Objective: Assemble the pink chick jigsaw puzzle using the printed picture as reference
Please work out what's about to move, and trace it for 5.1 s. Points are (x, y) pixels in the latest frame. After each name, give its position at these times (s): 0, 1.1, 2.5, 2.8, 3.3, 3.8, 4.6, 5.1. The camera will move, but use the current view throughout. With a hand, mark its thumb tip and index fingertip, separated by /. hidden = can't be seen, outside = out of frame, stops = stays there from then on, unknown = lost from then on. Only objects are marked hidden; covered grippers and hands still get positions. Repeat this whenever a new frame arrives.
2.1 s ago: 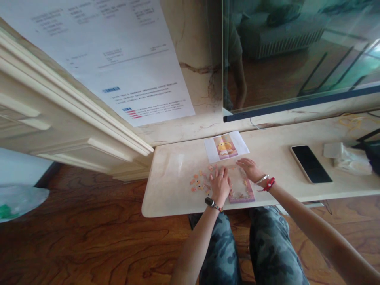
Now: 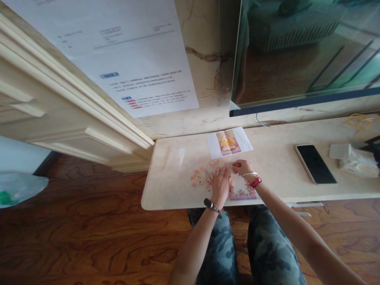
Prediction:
left hand: (228, 178)/(230, 169) (229, 178)/(231, 169) (229, 180)/(230, 169) (227, 175)/(225, 164) (189, 184)/(188, 179) (195, 185)/(196, 180) (196, 191)/(197, 186) (199, 182)/(200, 178)
right hand: (233, 167)/(233, 167) (232, 169)/(232, 170) (248, 172)/(240, 170) (268, 181)/(261, 178) (237, 181)/(233, 181) (225, 176)/(225, 174) (227, 182)/(225, 181) (227, 172)/(223, 169)

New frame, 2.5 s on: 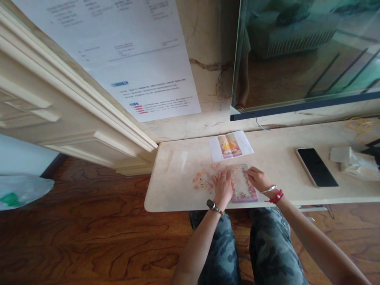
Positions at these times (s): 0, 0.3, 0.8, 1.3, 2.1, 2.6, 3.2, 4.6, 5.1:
left hand: (230, 182)/(232, 172) (228, 177)/(226, 167) (192, 186)/(190, 181) (198, 188)/(198, 183) (198, 194)/(199, 188) (201, 185)/(202, 181) (200, 189)/(201, 185) (198, 190)/(199, 185) (205, 187)/(207, 184)
right hand: (249, 175)/(242, 173) (269, 184)/(263, 181) (238, 183)/(235, 184) (227, 178)/(226, 177) (228, 185)/(226, 184) (229, 174)/(225, 172) (223, 169)/(224, 169) (219, 189)/(219, 188) (232, 183)/(230, 182)

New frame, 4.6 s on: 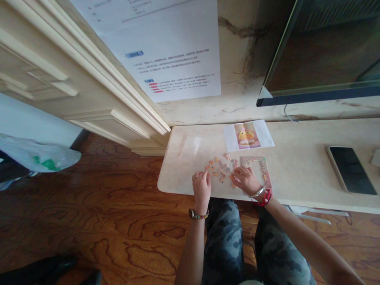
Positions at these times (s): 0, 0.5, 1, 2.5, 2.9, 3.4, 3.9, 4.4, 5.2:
small pink jigsaw piece: hidden hidden (225, 166) (259, 152) (256, 158) (257, 158) (256, 159) hidden hidden
left hand: (209, 177)/(210, 172) (217, 174)/(219, 172) (223, 173)/(226, 169) (258, 161)/(260, 156) (255, 163)/(257, 160) (255, 162)/(259, 159) (256, 162)/(257, 162) (251, 167)/(258, 163) (215, 178)/(217, 171)
right hand: (232, 178)/(231, 177) (246, 174)/(243, 173) (245, 184)/(241, 184) (285, 171)/(279, 170) (270, 167)/(265, 166) (264, 168)/(258, 162) (264, 169)/(257, 163) (264, 168)/(258, 164) (245, 182)/(242, 179)

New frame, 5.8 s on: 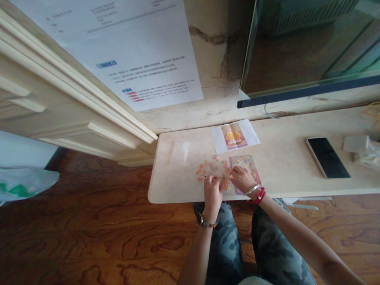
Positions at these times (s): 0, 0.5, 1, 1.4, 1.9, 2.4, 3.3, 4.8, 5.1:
left hand: (221, 185)/(223, 180) (218, 183)/(220, 179) (205, 182)/(206, 178) (213, 181)/(213, 177) (233, 191)/(236, 186) (240, 199)/(245, 189) (242, 207)/(243, 191) (245, 205)/(250, 191) (249, 204)/(252, 189)
right hand: (232, 178)/(231, 177) (234, 178)/(230, 177) (224, 176)/(224, 177) (223, 175)/(222, 175) (253, 184)/(250, 183) (250, 186)/(249, 184) (244, 187)/(243, 189) (259, 188)/(254, 188) (258, 188)/(252, 188)

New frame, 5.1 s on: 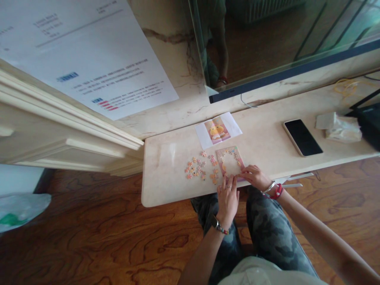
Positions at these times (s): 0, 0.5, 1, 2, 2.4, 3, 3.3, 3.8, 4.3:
small pink jigsaw piece: hidden hidden (203, 154) (203, 154) (203, 154) (204, 155) (226, 159) (225, 156) (225, 156)
left hand: (236, 192)/(238, 178) (237, 190)/(240, 177) (223, 184)/(226, 174) (210, 182)/(210, 176) (204, 180)/(205, 174) (199, 182)/(199, 177) (201, 180)/(201, 175) stops
right hand: (243, 177)/(239, 177) (247, 179)/(239, 177) (252, 176)/(244, 172) (217, 171)/(217, 171) (216, 166)/(214, 165) (206, 165)/(207, 165) (225, 159)/(227, 159) (227, 157)/(227, 156) (226, 156)/(226, 156)

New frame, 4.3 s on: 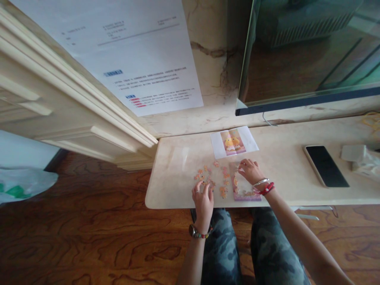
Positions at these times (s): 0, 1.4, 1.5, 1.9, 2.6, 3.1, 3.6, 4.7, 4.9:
left hand: (210, 190)/(211, 184) (233, 179)/(237, 174) (232, 178)/(237, 173) (220, 183)/(223, 175) (203, 272)/(204, 255) (205, 224)/(206, 217) (205, 224)/(206, 216) (210, 207)/(210, 201) (213, 203)/(213, 197)
right hand: (240, 170)/(239, 170) (243, 174)/(239, 171) (248, 174)/(243, 171) (264, 193)/(258, 189) (269, 238)/(260, 229) (235, 195)/(231, 191) (228, 184)/(228, 182) (225, 198)/(226, 191) (225, 195)/(225, 191)

